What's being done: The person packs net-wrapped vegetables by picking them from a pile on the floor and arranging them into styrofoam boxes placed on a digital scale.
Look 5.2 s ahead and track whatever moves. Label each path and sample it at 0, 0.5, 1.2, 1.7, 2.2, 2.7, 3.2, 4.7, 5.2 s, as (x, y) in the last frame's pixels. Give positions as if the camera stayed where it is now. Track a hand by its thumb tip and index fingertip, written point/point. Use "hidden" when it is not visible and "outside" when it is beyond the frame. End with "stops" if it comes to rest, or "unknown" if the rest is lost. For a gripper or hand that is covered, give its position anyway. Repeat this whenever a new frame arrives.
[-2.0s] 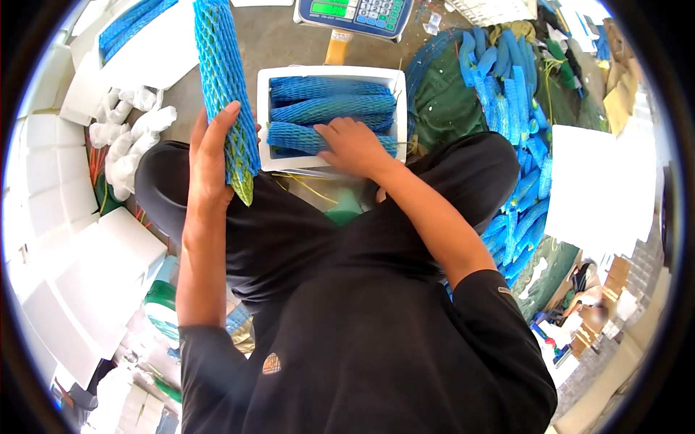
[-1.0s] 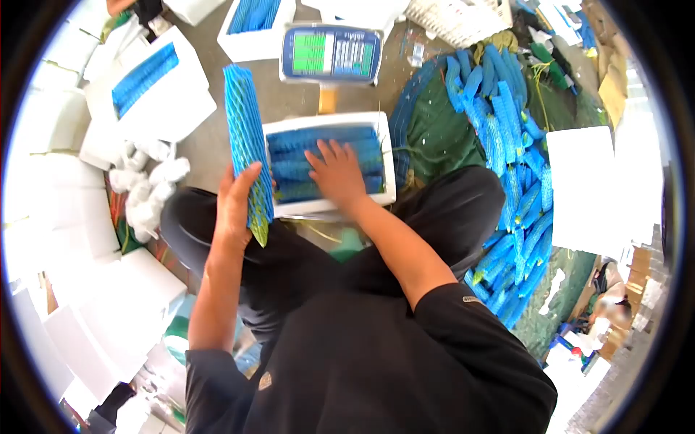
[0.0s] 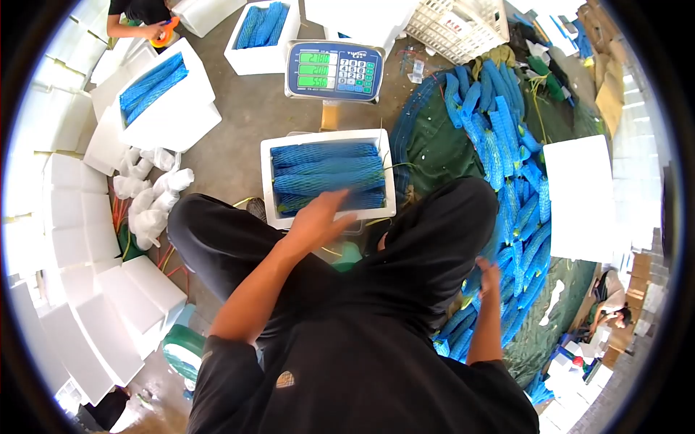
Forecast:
long gourd in blue foam net: (411, 284) (416, 318) (416, 318) (416, 318) (416, 318) (416, 318) hidden hidden hidden
gourd in blue foam net: hidden hidden (478, 347) (478, 347) (478, 338) (459, 328) (519, 266) (336, 158) (343, 160)
left hand: (350, 217)/(343, 191) (341, 199)/(347, 171) (362, 191)/(368, 171) (336, 196)/(338, 180) (337, 205)/(345, 194) (335, 213)/(342, 202) (324, 209)/(322, 193) (336, 231)/(340, 205) (334, 174)/(334, 145)
right hand: (479, 258)/(481, 256) (400, 324)/(410, 322) (446, 355)/(451, 362) (448, 349)/(454, 353) (445, 344)/(451, 346) (444, 344)/(446, 345) (502, 293)/(505, 279) (486, 155)/(481, 143) (452, 259)/(446, 256)

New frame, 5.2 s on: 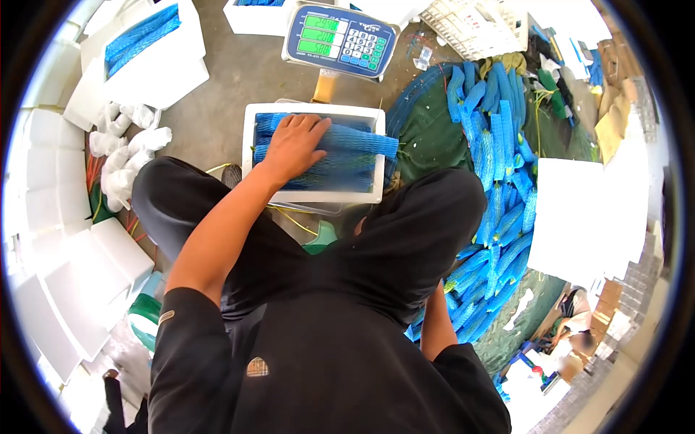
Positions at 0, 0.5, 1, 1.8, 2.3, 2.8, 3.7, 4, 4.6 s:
gourd in blue foam net: (335, 137) (325, 125) (313, 129) (312, 129) (320, 130) stops
left hand: (323, 151)/(327, 119) (307, 135)/(311, 111) (302, 158)/(296, 121) (304, 151)/(300, 117) (303, 149)/(299, 117) (311, 147)/(318, 117) stops
right hand: (431, 254)/(424, 250) (421, 142)/(421, 124) (325, 133)/(333, 118) (324, 132)/(333, 116) (378, 149)/(385, 142) (354, 152)/(370, 135) (349, 153)/(361, 140) (354, 166)/(367, 144) (353, 159)/(365, 143)

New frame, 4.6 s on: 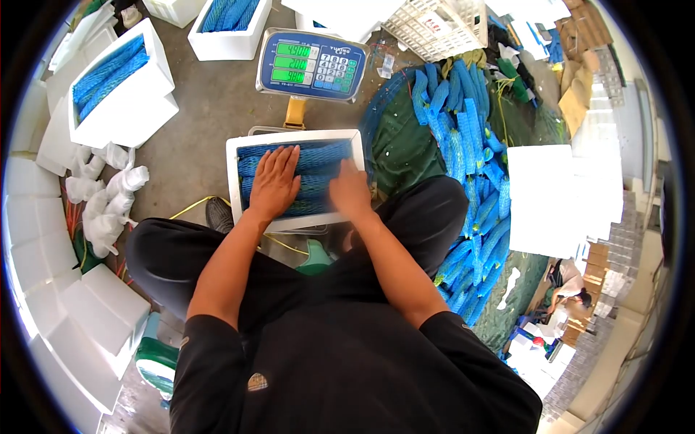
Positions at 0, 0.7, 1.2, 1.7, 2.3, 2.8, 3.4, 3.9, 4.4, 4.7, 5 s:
right hand: (335, 181)/(344, 164) (355, 145)/(355, 136) (351, 153)/(352, 157) (357, 163)/(360, 155) (343, 189)/(350, 169) (338, 183)/(344, 165) (343, 179)/(350, 157) (343, 176)/(344, 158) (340, 165)/(342, 153) (344, 178)/(349, 154) (354, 179)/(356, 177)

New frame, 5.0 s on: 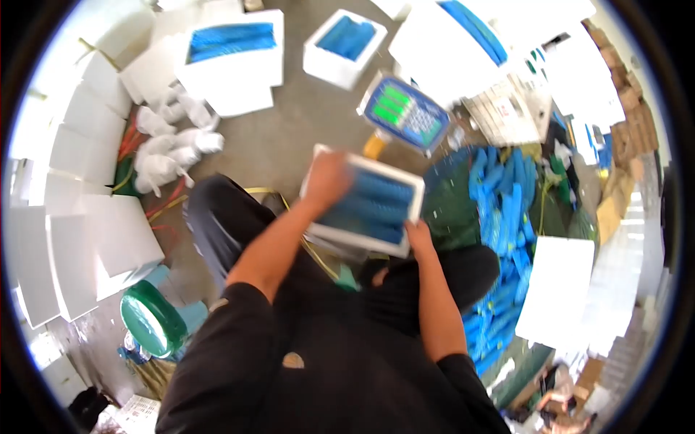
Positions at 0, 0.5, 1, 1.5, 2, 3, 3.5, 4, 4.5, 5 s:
stemmed gourd in blue foam net: (364, 212) (359, 205) (283, 160) (262, 146) (259, 148) (259, 148) (259, 148) (262, 143) (265, 139) (311, 82)
gourd in blue foam net: (371, 187) (365, 180) (286, 129) (251, 129) (248, 131) (248, 131) (248, 131) (248, 131) (254, 125) (296, 77)
white styrofoam box of netted gourds: (363, 202) (359, 200) (278, 152) (256, 141) (254, 144) (254, 144) (254, 144) (254, 144) (263, 138) (305, 86)
white styrofoam box: hidden hidden hidden hidden hidden (73, 139) (366, 198) (358, 195) stops
left hand: (346, 172)/(343, 155) (315, 194)/(313, 180) (230, 145)/(230, 139) (226, 170)/(209, 158) (132, 183)/(123, 177) (56, 265)/(44, 248) (313, 235)/(321, 226) (275, 150)/(266, 130) (240, 172)/(237, 172) (299, 112)/(301, 117)
right hand: (406, 221)/(407, 221) (401, 224)/(414, 219) (334, 178)/(341, 172) (304, 133)/(303, 122) (343, 183)/(339, 177) (387, 182)/(383, 165) (489, 245)/(494, 230) (479, 244)/(486, 233) (469, 232)/(473, 224) (463, 226)/(468, 218)

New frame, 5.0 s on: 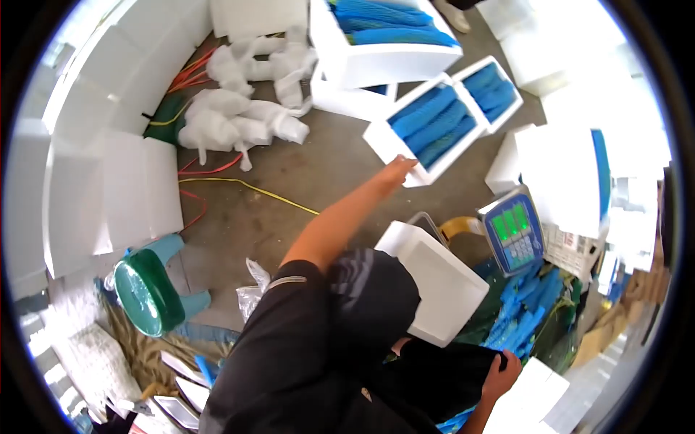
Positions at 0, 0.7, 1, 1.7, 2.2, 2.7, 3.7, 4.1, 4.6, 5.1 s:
slender gourd in blue foam net: hidden hidden hidden hidden hidden hidden (470, 427) (420, 366) (452, 378) (527, 349)
bottle wrapped in white foam sheet: (211, 128) (210, 129) (208, 129) (274, 224) (263, 187) (486, 334) hidden hidden hidden hidden
left hand: (413, 161)/(409, 163) (240, 128)/(220, 119) (232, 126)/(216, 132) (269, 261)/(252, 235) (252, 256)/(251, 219) (439, 367)/(439, 337) (393, 324)/(406, 313) (390, 324)/(400, 310) (491, 392)/(508, 388) (511, 359)/(530, 343)
right hand: (499, 358)/(506, 353) (500, 353)/(506, 353) (499, 350)/(505, 350) (499, 352)/(504, 348) (481, 343)/(489, 328) (497, 338)/(497, 302) (477, 410)/(492, 405) (411, 381)/(415, 381) (439, 396)/(442, 385) (417, 405)/(417, 405)

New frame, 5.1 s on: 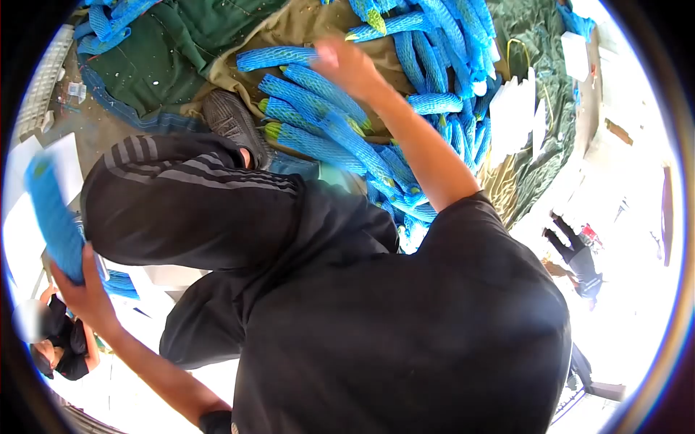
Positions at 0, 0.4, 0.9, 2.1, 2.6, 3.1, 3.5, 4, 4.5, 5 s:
long gourd in blue foam net: (356, 146) (344, 122) (336, 103) (17, 182) (168, 234) (179, 225) (155, 225) stops
slender gourd in blue foam net: (57, 217) (163, 264) (144, 250) (157, 202) stops
curved gourd in blue foam net: (285, 56) (285, 56) (285, 56) (285, 56) (285, 56) (285, 56) (285, 56) (285, 56) (284, 55) (254, 73)
left hand: (83, 247)/(59, 245) (175, 251)/(157, 241) (159, 259)/(146, 262) (171, 223)/(145, 215) (208, 247)/(187, 242) (204, 252)/(167, 241) (204, 241)/(182, 226) (199, 245)/(174, 232) (199, 257)/(182, 245) (185, 246)/(155, 231)
right hand: (314, 83)/(324, 66) (350, 145)/(366, 134) (341, 116)/(345, 104) (43, 284)/(35, 213) (169, 231)/(156, 235) (180, 240)/(172, 229) (155, 313)/(141, 305) (318, 78)/(317, 68) (324, 73)/(325, 51) (275, 72)/(278, 72)

